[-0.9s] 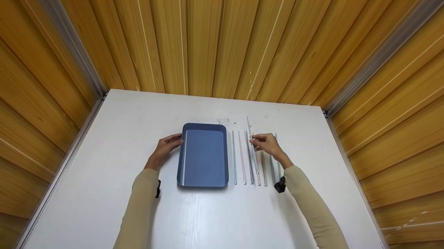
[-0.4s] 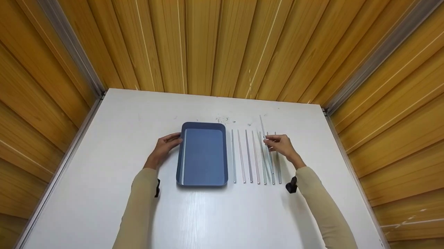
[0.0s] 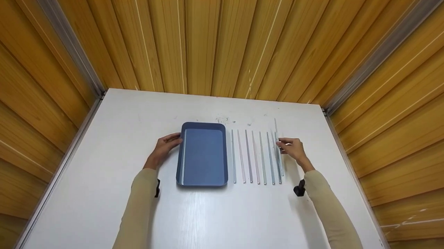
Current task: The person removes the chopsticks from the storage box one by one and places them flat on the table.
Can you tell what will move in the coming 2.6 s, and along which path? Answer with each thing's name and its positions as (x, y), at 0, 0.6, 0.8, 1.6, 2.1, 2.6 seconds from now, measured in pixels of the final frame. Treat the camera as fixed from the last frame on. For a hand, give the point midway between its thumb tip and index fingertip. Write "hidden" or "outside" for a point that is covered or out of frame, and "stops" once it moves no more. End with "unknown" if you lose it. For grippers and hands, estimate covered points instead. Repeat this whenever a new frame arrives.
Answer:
light blue chopstick: (279, 147) (285, 156) (286, 157) (286, 158) (286, 158) hidden
right hand: (282, 143) (288, 152) (289, 153) (290, 153) (283, 141) (252, 128)

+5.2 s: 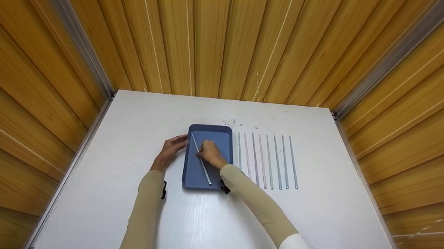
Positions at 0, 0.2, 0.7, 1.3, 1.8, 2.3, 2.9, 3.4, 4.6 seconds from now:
pale green chopstick: (201, 158) (204, 157) (211, 152) (213, 150) (217, 150) (229, 149) (239, 149) (252, 147) (293, 156)
right hand: (203, 157) (207, 155) (212, 150) (214, 147) (217, 147) (227, 145) (237, 144) (253, 142) (296, 152)

